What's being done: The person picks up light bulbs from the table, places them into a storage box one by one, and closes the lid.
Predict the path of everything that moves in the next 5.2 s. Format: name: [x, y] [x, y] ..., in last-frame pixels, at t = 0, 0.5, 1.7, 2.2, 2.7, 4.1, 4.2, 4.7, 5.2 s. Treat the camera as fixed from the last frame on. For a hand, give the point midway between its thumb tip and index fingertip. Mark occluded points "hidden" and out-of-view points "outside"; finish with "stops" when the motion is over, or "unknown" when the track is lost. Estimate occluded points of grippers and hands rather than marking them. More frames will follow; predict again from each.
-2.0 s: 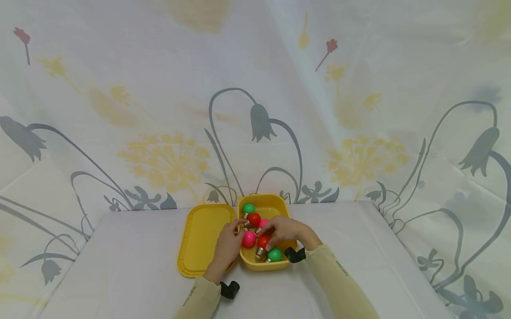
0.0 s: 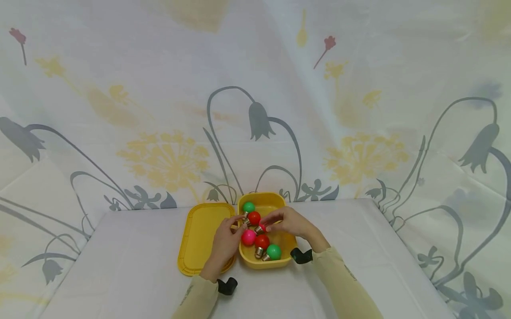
yellow plastic lid: [207, 238] [207, 238] [207, 238] [207, 238] [207, 238] [203, 238] [202, 238] [196, 232] [199, 225]
left hand: [248, 220] [240, 220] [191, 226] [184, 227] [184, 230] [180, 232] [178, 232] [169, 229] [171, 224]
right hand: [266, 226] [265, 228] [234, 229] [215, 239] [218, 238] [219, 237] [219, 238] [214, 236] [225, 224]

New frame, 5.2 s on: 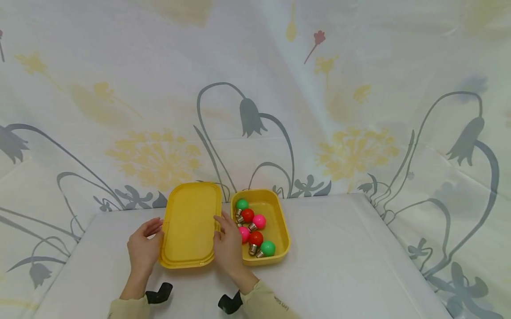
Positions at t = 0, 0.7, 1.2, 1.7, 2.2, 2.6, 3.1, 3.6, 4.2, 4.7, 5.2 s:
yellow plastic lid: [192, 224] [193, 221] [193, 221] [192, 217] [189, 214] [187, 216] [187, 218] [189, 226] [196, 231] [201, 231] [217, 230]
left hand: [163, 223] [164, 218] [167, 217] [166, 216] [164, 214] [164, 215] [162, 216] [161, 219] [171, 224] [178, 226] [193, 227]
right hand: [219, 223] [225, 217] [226, 215] [225, 213] [225, 214] [226, 215] [226, 216] [228, 215] [228, 221] [232, 220] [244, 218]

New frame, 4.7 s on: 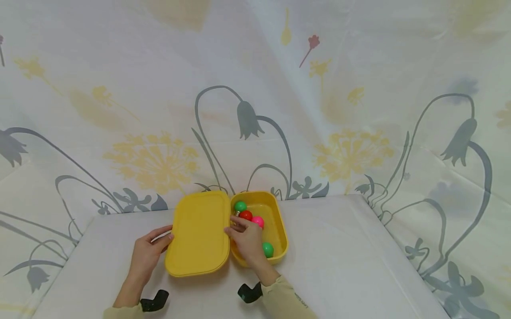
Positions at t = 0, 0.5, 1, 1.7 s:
yellow plastic lid: [200, 233] [216, 232] [231, 230] [250, 227]
left hand: [176, 228] [191, 229] [206, 230] [226, 227]
right hand: [230, 221] [242, 220] [256, 218] [273, 216]

